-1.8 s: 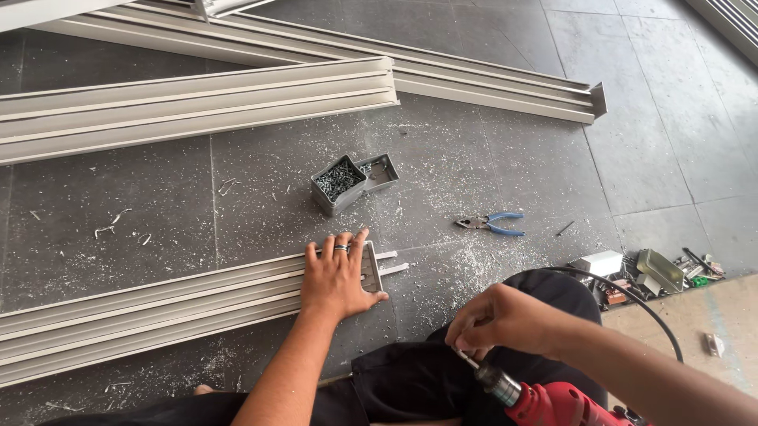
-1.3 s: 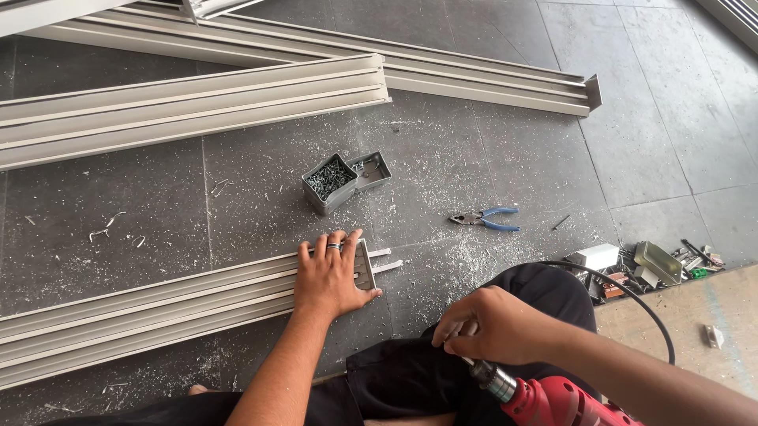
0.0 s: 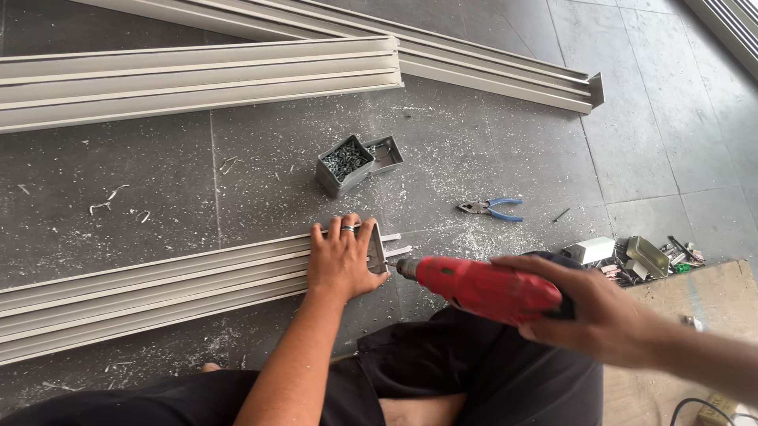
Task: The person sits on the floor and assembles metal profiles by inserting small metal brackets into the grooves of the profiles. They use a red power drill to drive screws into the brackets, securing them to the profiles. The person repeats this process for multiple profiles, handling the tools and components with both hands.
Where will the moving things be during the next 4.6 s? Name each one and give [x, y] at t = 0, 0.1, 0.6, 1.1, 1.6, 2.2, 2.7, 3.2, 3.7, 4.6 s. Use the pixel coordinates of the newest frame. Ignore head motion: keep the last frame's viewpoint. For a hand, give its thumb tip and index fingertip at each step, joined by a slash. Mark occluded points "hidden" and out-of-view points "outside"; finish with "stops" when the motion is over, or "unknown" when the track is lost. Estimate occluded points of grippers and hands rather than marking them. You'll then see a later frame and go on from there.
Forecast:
red power drill: [497, 292] [477, 278] [431, 254] [423, 253] [420, 251] [421, 268] [414, 263] [410, 260] [396, 260] [401, 260]
right hand: [523, 334]/[496, 264] [501, 316]/[474, 249] [453, 288]/[436, 226] [460, 283]/[434, 228] [452, 284]/[429, 224] [480, 303]/[419, 256] [487, 304]/[417, 265] [486, 297]/[410, 265] [475, 297]/[400, 264] [473, 291]/[401, 264]

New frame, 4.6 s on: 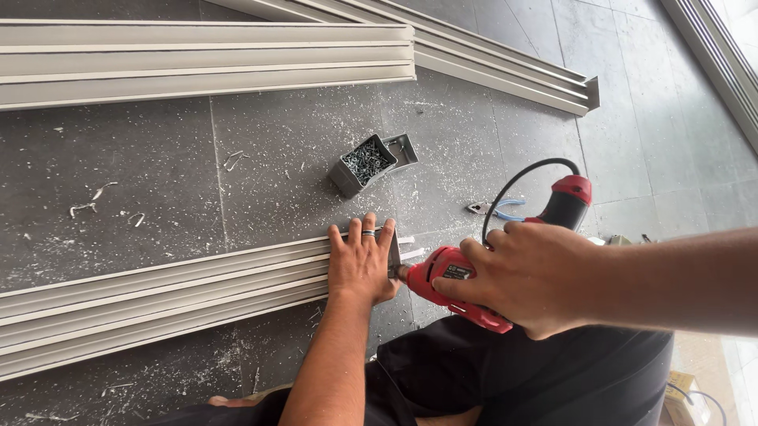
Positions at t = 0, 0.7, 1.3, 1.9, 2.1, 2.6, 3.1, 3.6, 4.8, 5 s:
red power drill: [459, 284] [462, 272] [462, 270] [460, 275] [455, 271] [499, 264] [494, 275] [499, 278] [498, 201] [505, 196]
left hand: [396, 282]/[389, 219] [397, 289]/[386, 217] [391, 286]/[383, 221] [385, 286]/[385, 213] [388, 287]/[385, 212] [380, 287]/[371, 201] [376, 269]/[364, 198] [380, 265]/[365, 191] [322, 155]/[320, 146] [331, 124]/[317, 119]
right hand: [516, 310]/[437, 279] [519, 299]/[433, 264] [503, 292]/[434, 250] [518, 305]/[435, 271] [521, 300]/[434, 266] [514, 298]/[492, 238] [497, 269]/[484, 268] [515, 256]/[485, 262] [527, 206]/[485, 185] [532, 205]/[486, 184]

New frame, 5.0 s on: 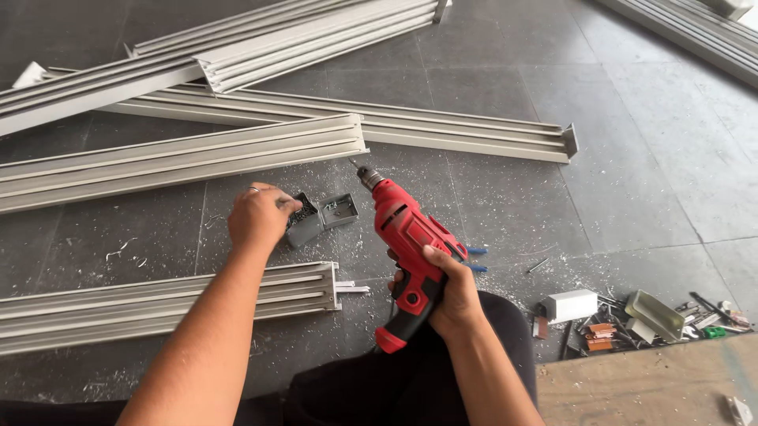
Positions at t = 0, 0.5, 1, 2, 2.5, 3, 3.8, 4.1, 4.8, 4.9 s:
red power drill: [412, 246] [404, 253] [392, 259] [456, 235] [462, 238] [453, 282] [367, 265] [360, 266] stops
left hand: [299, 207]/[290, 204] [275, 163]/[282, 163] [287, 167]/[297, 171] [300, 321]/[298, 258] [319, 327]/[310, 255] [340, 330]/[353, 263] [349, 333]/[360, 261] [354, 338]/[367, 266] stops
right hand: [428, 251]/[405, 238] [425, 257]/[395, 243] [413, 266]/[389, 252] [480, 246]/[454, 220] [488, 256]/[464, 229] [462, 307]/[460, 259] [386, 288]/[367, 250] [388, 279]/[353, 255] [392, 273]/[349, 261] [397, 271]/[354, 261]

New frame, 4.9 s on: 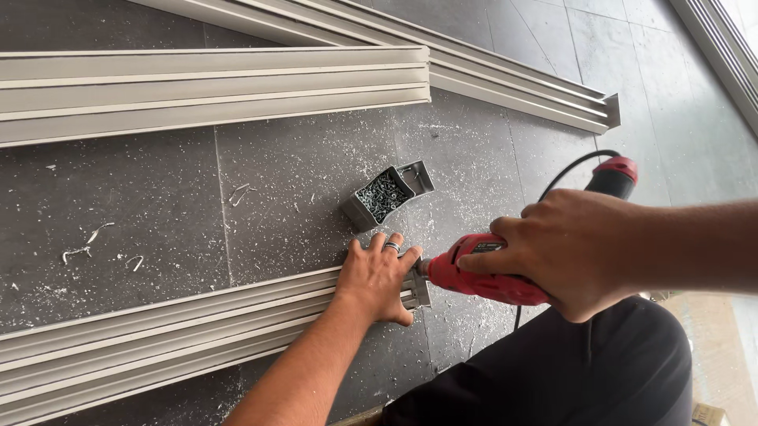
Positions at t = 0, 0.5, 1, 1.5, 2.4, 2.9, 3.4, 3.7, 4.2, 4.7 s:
red power drill: [488, 272] [496, 279] [633, 367] [593, 318] [529, 280] [522, 294] [492, 273] [507, 278] [497, 272] [498, 279]
left hand: [407, 329]/[415, 246] [411, 324]/[415, 242] [410, 319]/[400, 229] [416, 317]/[397, 244] stops
right hand: [560, 293]/[467, 265] [561, 300]/[468, 267] [650, 407]/[651, 360] [606, 365]/[583, 283] [519, 295]/[516, 261] [505, 302]/[508, 273] [525, 302]/[471, 252] [540, 305]/[473, 257] [513, 315]/[484, 244] [507, 318]/[478, 243]

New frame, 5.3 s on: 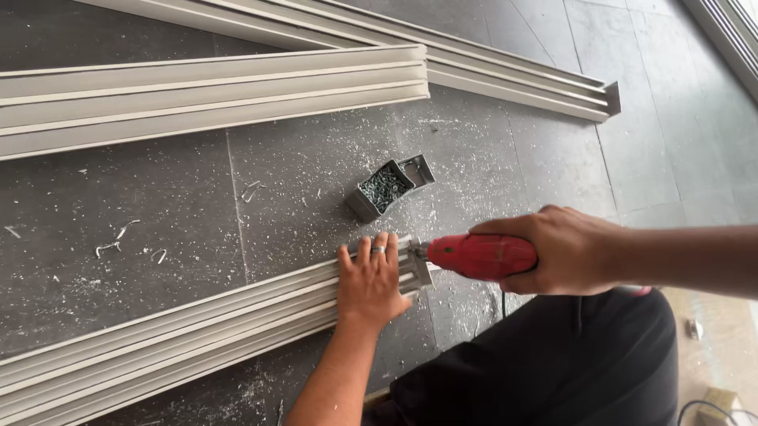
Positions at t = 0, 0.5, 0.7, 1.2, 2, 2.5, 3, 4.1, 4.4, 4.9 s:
red power drill: [483, 256] [549, 309] [633, 393] [601, 405] stops
grooved metal profile: [211, 338] [211, 338] [211, 338] [135, 356] [61, 19] outside stops
grooved metal profile: [213, 95] [213, 95] [213, 95] [213, 95] [213, 95] [213, 95] [124, 30] [113, 296] [122, 297] [109, 295]
small metal strip: [466, 279] [466, 279] [466, 279] [466, 279] [466, 279] [466, 279] [466, 279] [394, 244] stops
small metal strip: [440, 272] [440, 272] [440, 272] [440, 272] [440, 272] [440, 272] [440, 272] [407, 260] [405, 249] [401, 246]
left hand: [405, 305]/[388, 234] [407, 297]/[389, 220] [370, 313]/[359, 226] [246, 359]/[235, 273] [223, 70]/outside [209, 91]/[192, 24] [59, 62]/outside [173, 356]/[149, 252] [239, 332]/[254, 244] [244, 328]/[250, 243]
right hand: [496, 291]/[461, 236] [573, 347]/[540, 291] [617, 404]/[632, 345] [592, 374]/[588, 293] [441, 101]/[445, 24] [423, 68]/[427, 30] [450, 128]/[452, 98] [404, 270]/[397, 235] [400, 257]/[400, 241] [401, 246]/[389, 234]

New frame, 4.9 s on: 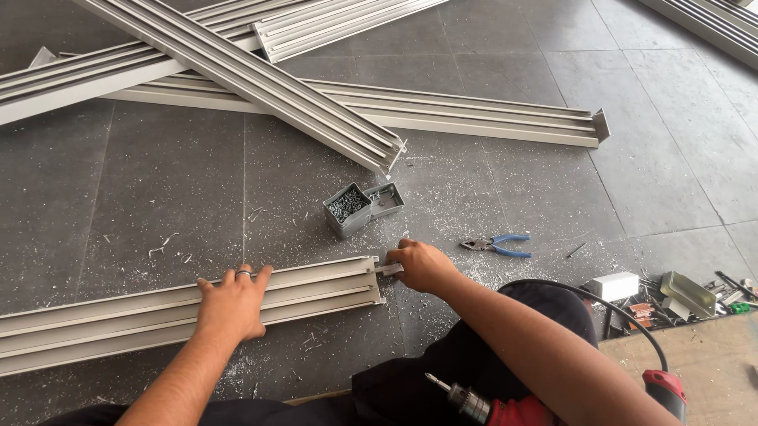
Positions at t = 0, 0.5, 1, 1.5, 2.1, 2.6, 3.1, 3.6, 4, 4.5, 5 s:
grooved metal profile: [187, 312] [233, 302] stops
small metal strip: [392, 272] [392, 278] [406, 281] stops
metal end bracket plate: hidden hidden hidden hidden [615, 198] [404, 246] [398, 267] [389, 269] [397, 269] [389, 272] [389, 272]
left hand: [255, 332]/[265, 266] [258, 335]/[265, 268] [270, 335]/[273, 264] [301, 331]/[283, 262] [313, 330]/[299, 257] [300, 324]/[292, 253] [304, 320]/[293, 250] [304, 320]/[296, 251] [314, 320]/[304, 252] [343, 317]/[330, 248] [382, 323]/[357, 255]
right hand: [398, 274]/[387, 264] [412, 275]/[401, 261] [448, 244]/[452, 222] [618, 288]/[647, 268] [606, 167]/[564, 187] [410, 248]/[419, 237] [420, 271]/[417, 253] [408, 271]/[415, 268] [401, 282]/[414, 278] [410, 261]/[418, 256] [406, 263]/[399, 256]

